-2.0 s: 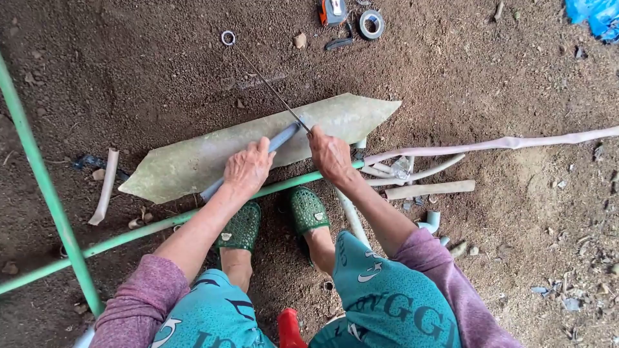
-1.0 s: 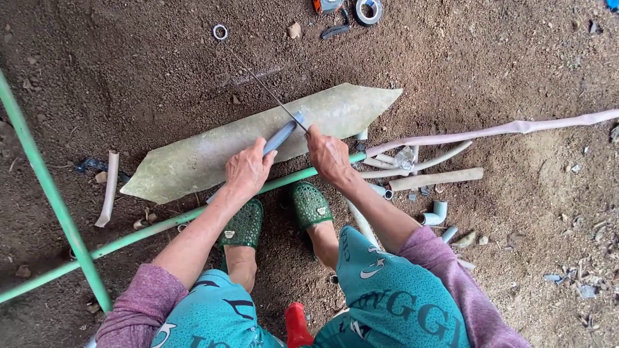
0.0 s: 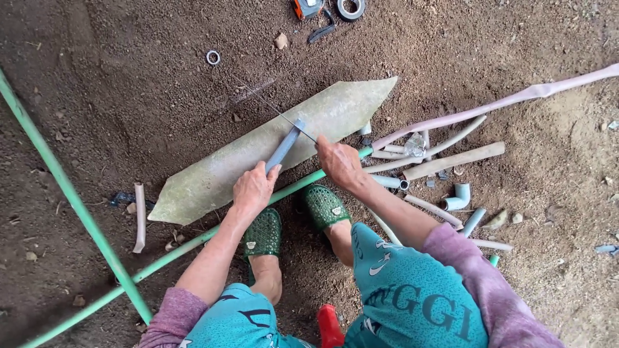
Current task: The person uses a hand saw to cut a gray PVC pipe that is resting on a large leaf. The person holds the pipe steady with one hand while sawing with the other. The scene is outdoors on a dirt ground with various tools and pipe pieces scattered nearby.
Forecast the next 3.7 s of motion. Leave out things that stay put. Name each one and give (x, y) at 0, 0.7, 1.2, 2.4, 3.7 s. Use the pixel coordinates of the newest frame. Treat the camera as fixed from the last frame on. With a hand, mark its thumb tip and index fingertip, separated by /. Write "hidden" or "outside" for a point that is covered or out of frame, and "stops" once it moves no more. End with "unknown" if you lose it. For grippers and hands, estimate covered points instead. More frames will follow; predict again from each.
hand saw blade: (278, 112) (264, 106) (269, 116) (270, 117) (286, 129)
left hand: (279, 167)/(268, 176) (276, 168)/(264, 177) (267, 165)/(265, 178) (267, 176)/(256, 186) (265, 176)/(258, 188)
right hand: (319, 145)/(322, 151) (308, 141)/(310, 147) (315, 148)/(316, 153) (314, 148)/(319, 152) (331, 160)/(334, 165)

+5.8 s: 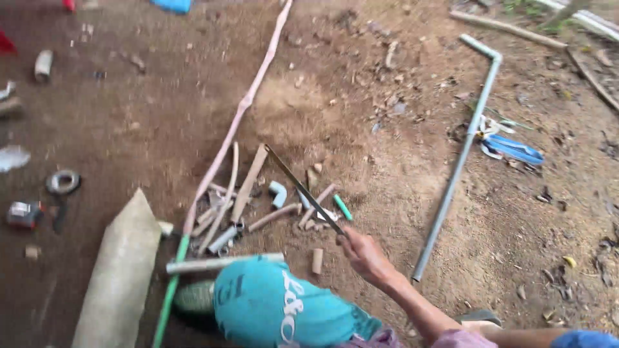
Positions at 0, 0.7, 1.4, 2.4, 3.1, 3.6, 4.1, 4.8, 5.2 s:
hand saw blade: (304, 189) (246, 142) (178, 180) (191, 182) (205, 183) (196, 178) (188, 181) (174, 174) (193, 178)
short gray PVC pipe: hidden (171, 262) (188, 237) (185, 232) (192, 231) (195, 229) stops
right hand: (342, 240)/(342, 243) (294, 179)/(301, 182) (228, 196)/(237, 195) (241, 193)/(245, 196) (254, 195)/(259, 200) (243, 189)/(249, 194) (245, 188)/(248, 192) (233, 186)/(235, 187) (246, 186)/(251, 190)

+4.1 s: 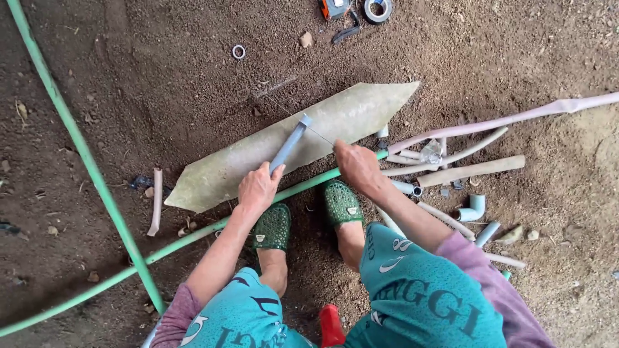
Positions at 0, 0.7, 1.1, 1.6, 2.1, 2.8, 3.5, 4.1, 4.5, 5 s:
hand saw blade: (295, 119) (285, 106) (301, 118) (305, 120) (310, 122) (297, 112) (300, 118) (311, 128) (299, 120) (302, 120)
right hand: (343, 151)/(343, 156) (332, 144)/(333, 145) (346, 151)/(348, 156) (350, 154)/(352, 159) (352, 157)/(355, 163) (340, 149)/(342, 155) (341, 153)/(345, 157) (352, 163)/(354, 169) (343, 155)/(346, 160) (344, 155)/(347, 161)

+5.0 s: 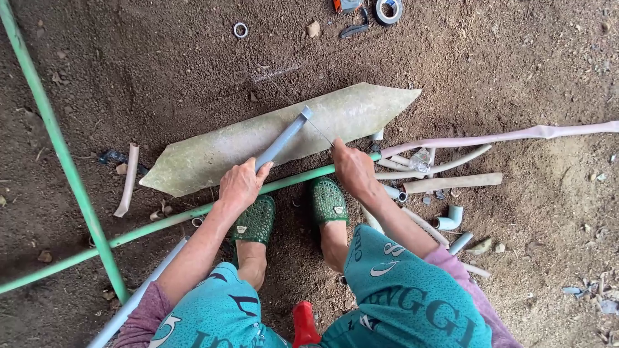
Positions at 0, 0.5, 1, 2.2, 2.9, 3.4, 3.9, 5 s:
right hand: (336, 151)/(338, 156) (340, 150)/(338, 156) (336, 150)/(336, 157) (341, 161)/(344, 165) (336, 145)/(336, 152) (338, 150)/(337, 154) (344, 152)/(342, 156) (349, 155)/(347, 161)

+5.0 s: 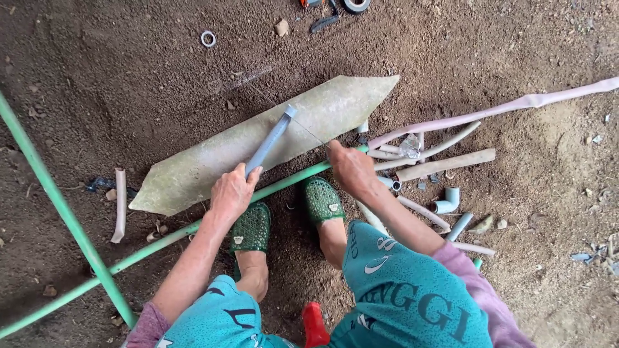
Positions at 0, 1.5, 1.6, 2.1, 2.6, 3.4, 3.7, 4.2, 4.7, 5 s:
hand saw blade: (288, 116) (281, 113) (286, 119) (291, 123) (300, 128) (290, 119) (283, 109) (284, 110) (285, 113) (302, 122)
right hand: (336, 153)/(336, 158) (321, 149)/(323, 156) (325, 156)/(328, 160) (333, 160)/(338, 166) (341, 164)/(344, 168) (330, 154)/(333, 160) (320, 147)/(324, 151) (321, 146)/(325, 151) (325, 149)/(328, 155) (339, 164)/(343, 167)

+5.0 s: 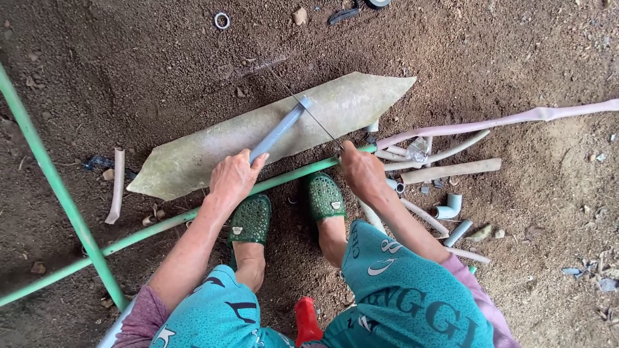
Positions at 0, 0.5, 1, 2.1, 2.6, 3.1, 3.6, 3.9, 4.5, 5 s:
hand saw blade: (306, 108) (301, 105) (296, 103) (295, 104) (315, 85) (322, 69) (329, 80) (326, 89) (329, 100) (325, 100)
short gray PVC pipe: (268, 142) (271, 147) (270, 145) (269, 150) (276, 125) (276, 125) (282, 127) (281, 136) stops
long gray PVC pipe: (116, 328) (116, 328) (116, 328) (116, 328) outside (177, 283) stops
left hand: (265, 157)/(253, 167) (264, 158)/(253, 168) (266, 159)/(254, 167) (262, 163)/(249, 165) (204, 224)/(196, 223) (174, 157)/(165, 156) (321, 115)/(319, 108) (321, 121)/(316, 114) stops
right hand: (340, 155)/(343, 158) (336, 148)/(339, 154) (330, 144)/(333, 148) (325, 143)/(324, 149) (329, 125)/(329, 130) (338, 124)/(336, 127) (343, 138)/(343, 136) (345, 147)/(345, 145) (349, 155)/(350, 157) (348, 145)/(346, 153)

